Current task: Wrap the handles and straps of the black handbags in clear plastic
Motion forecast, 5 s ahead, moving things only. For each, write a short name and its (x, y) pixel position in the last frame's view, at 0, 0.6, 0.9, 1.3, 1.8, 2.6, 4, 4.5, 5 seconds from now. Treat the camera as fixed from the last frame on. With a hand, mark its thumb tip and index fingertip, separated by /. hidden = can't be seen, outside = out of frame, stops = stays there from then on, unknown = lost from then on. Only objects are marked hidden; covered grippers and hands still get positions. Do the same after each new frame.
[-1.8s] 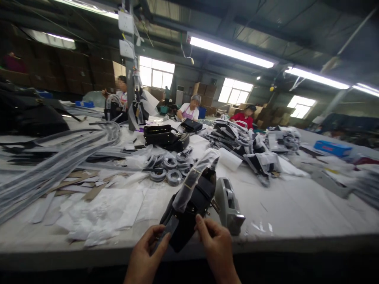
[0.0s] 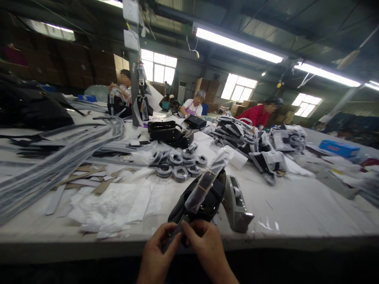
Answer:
black handbag with wrapped handle: (198, 202) (198, 200) (198, 202) (197, 201) (194, 203) (191, 209) (196, 204) (195, 202) (192, 203)
piece of clear tape: (181, 226) (182, 229) (182, 231) (180, 232) (179, 234) hidden hidden hidden hidden
piece of clear tape: hidden hidden hidden hidden hidden hidden (246, 229) (180, 225) (179, 231)
left hand: (182, 233)/(180, 228) (179, 229)/(178, 244) (180, 232)/(177, 252) (178, 234)/(178, 252) (175, 236)/(174, 255) (178, 232)/(180, 246) (180, 230)/(179, 237) (182, 232)/(184, 231) (177, 230)/(180, 242)
right hand: (181, 220)/(183, 239) (185, 230)/(183, 235) (180, 231)/(181, 244) (173, 229)/(172, 238) (185, 232)/(173, 233) (209, 182)/(201, 178) (245, 227)/(244, 228) (181, 223)/(181, 236) (184, 229)/(179, 239)

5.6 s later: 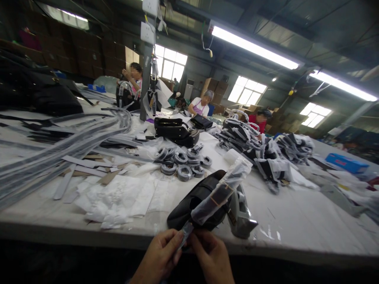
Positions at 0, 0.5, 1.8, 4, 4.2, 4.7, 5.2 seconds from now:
black handbag with wrapped handle: (200, 205) (200, 204) (196, 207) hidden (201, 196) (203, 196) (205, 199)
clear plastic sleeve: hidden hidden hidden (167, 194) (166, 196) (166, 204) (151, 258)
left hand: (184, 230)/(184, 246) (186, 231)/(185, 252) (184, 246)/(187, 258) (173, 180)/(173, 179) (176, 181)/(173, 179) (172, 191)/(169, 185) (155, 259)/(153, 237)
right hand: (189, 234)/(186, 236) (186, 230)/(183, 231) (243, 145)/(228, 150) unknown

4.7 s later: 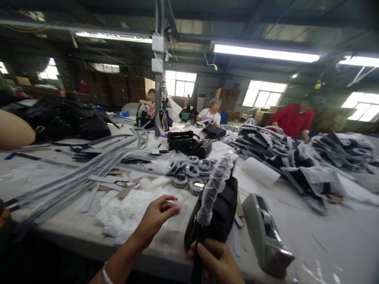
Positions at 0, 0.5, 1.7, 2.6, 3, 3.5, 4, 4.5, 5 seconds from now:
black handbag with wrapped handle: (213, 213) (215, 218) (218, 218) (219, 216) (217, 214) (217, 216) (218, 221) (220, 216) (216, 227)
clear plastic sleeve: (174, 221) outside outside (191, 258) (192, 257) (191, 254) (192, 261) (195, 243) (194, 244)
left hand: (179, 207)/(177, 200) outside/(161, 259) outside/(163, 261) (195, 237)/(194, 234) (196, 242)/(196, 233) (189, 246)/(199, 232) outside/(191, 272) (197, 250)/(191, 244) (200, 251)/(197, 250)
right hand: (198, 243)/(189, 248) (199, 238)/(194, 233) (194, 243)/(188, 235) (198, 234)/(195, 240) (197, 227)/(197, 249) (197, 236)/(193, 251) (201, 226)/(204, 255) (202, 236)/(200, 247) (245, 239)/(238, 243)

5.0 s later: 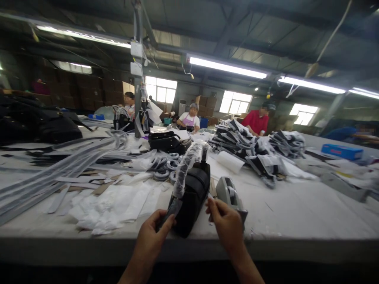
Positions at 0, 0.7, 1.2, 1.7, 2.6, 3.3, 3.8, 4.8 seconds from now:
clear plastic sleeve: (171, 213) (172, 213) (171, 214) (169, 218) (174, 221) (177, 222) (178, 224) (174, 224)
piece of clear tape: hidden hidden (241, 224) (175, 213) (175, 222) (178, 222) (178, 224) hidden
left hand: (175, 214)/(174, 218) (176, 216)/(173, 219) (176, 218)/(174, 219) (176, 218)/(175, 218) (172, 215)/(174, 231) (177, 218)/(176, 231) (177, 224)/(176, 239) (175, 223)/(176, 243)
right hand: (210, 199)/(207, 206) (246, 199)/(242, 201) (240, 224)/(240, 225) (176, 210)/(176, 222) (182, 218)/(181, 228) (184, 226)/(181, 226) (179, 223)/(177, 222) (170, 220)/(168, 221)

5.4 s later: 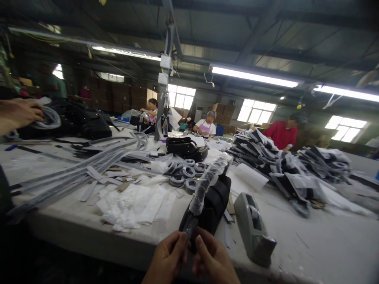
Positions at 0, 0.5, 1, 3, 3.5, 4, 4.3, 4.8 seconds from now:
black handbag with wrapped handle: (208, 205) (205, 217) (220, 211) hidden hidden (214, 196) (223, 190) (230, 195)
clear plastic sleeve: (189, 230) (192, 243) (278, 238) hidden hidden hidden hidden hidden
left hand: (187, 232)/(189, 250) (192, 254)/(192, 269) unknown
right hand: (198, 234)/(189, 228) (230, 157)/(218, 161) (242, 103)/(242, 124) unknown

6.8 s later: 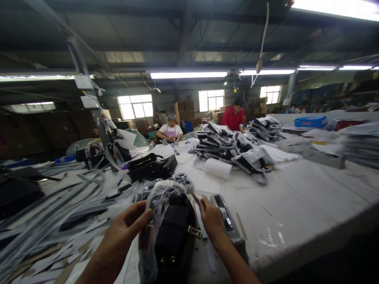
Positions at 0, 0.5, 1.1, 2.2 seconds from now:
black handbag with wrapped handle: (171, 238) (171, 240) (171, 245) (162, 242)
brown cardboard strip: (196, 199) (179, 221) (152, 209) (172, 227)
left hand: (155, 207)/(155, 202) (162, 209)/(162, 203) (163, 215)/(165, 205) (158, 216)/(158, 207)
right hand: (201, 203)/(199, 206) (186, 221)/(185, 231) (166, 217)/(155, 219) (173, 212)/(160, 211)

